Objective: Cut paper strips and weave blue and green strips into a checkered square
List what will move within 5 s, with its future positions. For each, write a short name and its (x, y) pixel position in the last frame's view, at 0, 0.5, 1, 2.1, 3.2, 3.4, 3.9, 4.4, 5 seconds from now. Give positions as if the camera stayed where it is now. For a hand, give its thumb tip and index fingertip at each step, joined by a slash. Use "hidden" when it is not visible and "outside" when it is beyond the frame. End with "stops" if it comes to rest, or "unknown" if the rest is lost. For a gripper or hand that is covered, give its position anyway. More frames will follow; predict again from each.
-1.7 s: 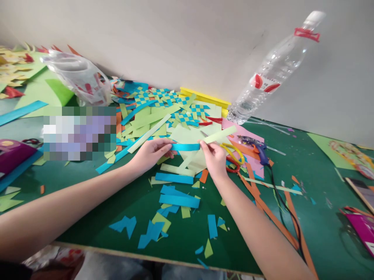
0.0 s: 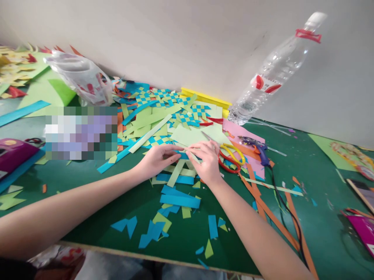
blue paper strip: (187, 156) (183, 152) (185, 152) (187, 153) (188, 149) (188, 149) (185, 140) (179, 133) (176, 131)
light green paper strip: (176, 172) (181, 173) (176, 171) (176, 168) (172, 164) (172, 164) (168, 156) (162, 153) (160, 152)
light green paper strip: (179, 170) (179, 170) (179, 170) (179, 170) (179, 170) (179, 170) (179, 170) (178, 170) (190, 147)
left hand: (182, 156)/(184, 152) (184, 156)/(183, 149) (181, 155)/(181, 147) (181, 151)/(180, 147) (177, 148)/(177, 143) (177, 148)/(176, 145) (170, 140)/(170, 137) (163, 135)/(165, 132) (161, 134)/(162, 131)
right hand: (189, 152)/(184, 151) (186, 156)/(177, 152) (185, 156)/(179, 151) (191, 151)/(188, 149) (195, 147)/(196, 145) (195, 147)/(195, 147) (211, 142)/(211, 147) (179, 171)/(184, 170) (203, 143)/(204, 143)

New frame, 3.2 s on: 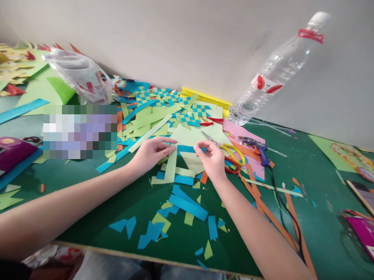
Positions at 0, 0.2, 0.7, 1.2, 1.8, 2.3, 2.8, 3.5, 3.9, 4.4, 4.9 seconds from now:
blue paper strip: (188, 149) (188, 149) (185, 140) (179, 133) (176, 131) (177, 132) (178, 132) (180, 137) (184, 143) stops
light green paper strip: (171, 164) (171, 164) (168, 156) (162, 153) (159, 151) (160, 152) (160, 152) (162, 156) (163, 158) stops
light green paper strip: (178, 170) (178, 170) (178, 170) (178, 170) (190, 147) (199, 140) (203, 134) (203, 151) stops
left hand: (177, 148)/(177, 143) (177, 148)/(176, 145) (170, 140)/(170, 136) (163, 134)/(164, 132) (160, 133)/(162, 130) (161, 134)/(162, 131) (161, 134)/(163, 131) (164, 136)/(165, 134) (167, 140)/(167, 137) stops
right hand: (195, 147)/(196, 145) (195, 147)/(196, 147) (211, 143)/(211, 147) (178, 171)/(184, 170) (203, 143)/(204, 143) (205, 143)/(204, 142) (203, 146)/(208, 134) (206, 145)/(204, 142) (206, 145)/(203, 147) (205, 144)/(204, 144) (206, 144)/(205, 144)

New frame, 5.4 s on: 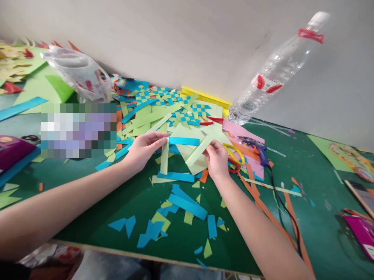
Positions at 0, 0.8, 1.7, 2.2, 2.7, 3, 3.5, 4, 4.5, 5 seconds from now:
blue paper strip: (183, 141) (183, 140) (183, 140) (182, 139) (182, 141) (181, 138) (183, 134) (192, 149) (195, 151) (194, 153)
light green paper strip: (164, 156) (165, 156) (165, 159) (165, 159) (167, 160) (167, 161) (166, 162) (173, 167) stops
light green paper strip: (200, 150) (198, 150) (196, 153) (198, 155) (195, 159) (192, 159) (193, 158) (192, 165) (184, 169) (183, 170)
left hand: (167, 139)/(167, 137) (167, 138)/(167, 136) (167, 140)/(167, 137) (168, 140)/(167, 136) (168, 141)/(168, 138) (167, 140)/(166, 137) (167, 140)/(166, 137) (175, 148)/(174, 145) (176, 151)/(176, 149) (177, 150)/(175, 150)
right hand: (205, 144)/(205, 143) (203, 144)/(203, 143) (200, 144)/(199, 145) (196, 147)/(198, 147) (194, 149)/(194, 148) (193, 150)/(194, 149) (195, 148)/(195, 149) (192, 152)/(193, 152) (185, 158)/(185, 162) (185, 159)/(182, 161)

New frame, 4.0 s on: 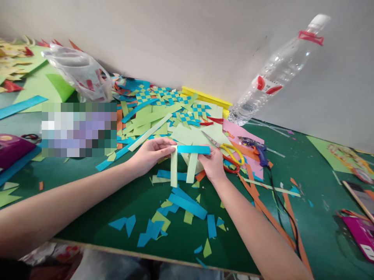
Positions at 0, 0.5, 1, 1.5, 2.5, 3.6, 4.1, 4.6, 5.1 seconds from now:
light green paper strip: (192, 165) (184, 169) (183, 170) (184, 164) (181, 167) (180, 169) (179, 170) (178, 170) (176, 167)
right hand: (192, 152)/(193, 152) (185, 158)/(185, 161) (185, 159)/(182, 161) (183, 157)/(181, 156) (180, 162)/(178, 160) (189, 151)/(187, 155) (189, 151)/(188, 155) (188, 153)/(188, 153) (192, 150)/(189, 155)

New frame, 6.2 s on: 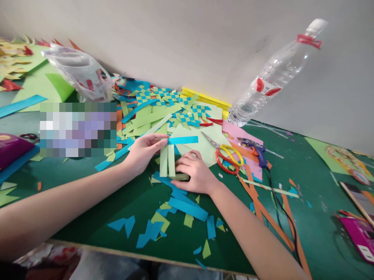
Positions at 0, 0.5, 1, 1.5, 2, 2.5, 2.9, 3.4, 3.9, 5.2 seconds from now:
blue paper strip: (182, 140) (182, 140) (182, 139) (174, 131) (175, 131) (177, 132) (179, 136) (182, 143) stops
light green paper strip: (171, 159) (171, 159) (170, 159) (168, 154) (170, 151) (165, 154) (164, 157) (165, 161) stops
light green paper strip: (176, 177) (176, 176) (175, 172) (185, 147) (191, 142) (202, 142) (197, 146) (197, 152) (197, 151) (194, 156)
blue paper strip: (170, 183) (170, 182) (173, 182) (161, 184) stops
left hand: (169, 141)/(168, 138) (168, 141)/(168, 138) (168, 141)/(168, 137) (161, 135)/(161, 133) (161, 135)/(161, 132) (162, 136)/(162, 133) (165, 138)/(164, 135) (168, 141)/(169, 139) stops
right hand: (172, 180)/(176, 175) (172, 180)/(176, 177) (175, 171)/(175, 173) (193, 150)/(191, 150) (204, 143)/(204, 142) (205, 145)/(204, 138) (203, 143)/(207, 142) (209, 141)/(208, 146) (206, 143)/(211, 138) (205, 143)/(204, 139)

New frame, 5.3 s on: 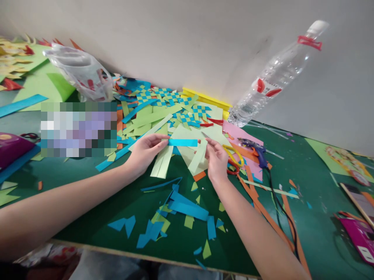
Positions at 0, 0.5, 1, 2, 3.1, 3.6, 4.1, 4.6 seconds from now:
blue paper strip: (182, 142) (183, 143) (183, 143) (184, 147) (183, 148) (185, 151) (187, 156) (187, 159)
light green paper strip: (158, 160) (158, 160) (158, 160) (160, 163) (161, 164) (161, 166) (162, 168) (162, 170)
light green paper strip: (165, 161) (165, 161) (165, 161) (168, 164) (168, 167) (168, 168) (170, 170) (169, 172)
light green paper strip: (198, 157) (191, 153) (194, 155) (203, 161) (197, 163) (193, 164) stops
left hand: (169, 141)/(169, 139) (170, 141)/(169, 140) (169, 141)/(169, 139) (172, 144)/(171, 141) (173, 145)/(173, 143) (174, 147)/(174, 145) (176, 151)/(175, 150) (176, 153)/(176, 152)
right hand: (207, 143)/(205, 140) (205, 144)/(205, 139) (204, 143)/(204, 140) (206, 143)/(204, 143) (199, 145)/(198, 148) (199, 146)/(197, 150) (200, 145)/(200, 150) (201, 145)/(201, 150)

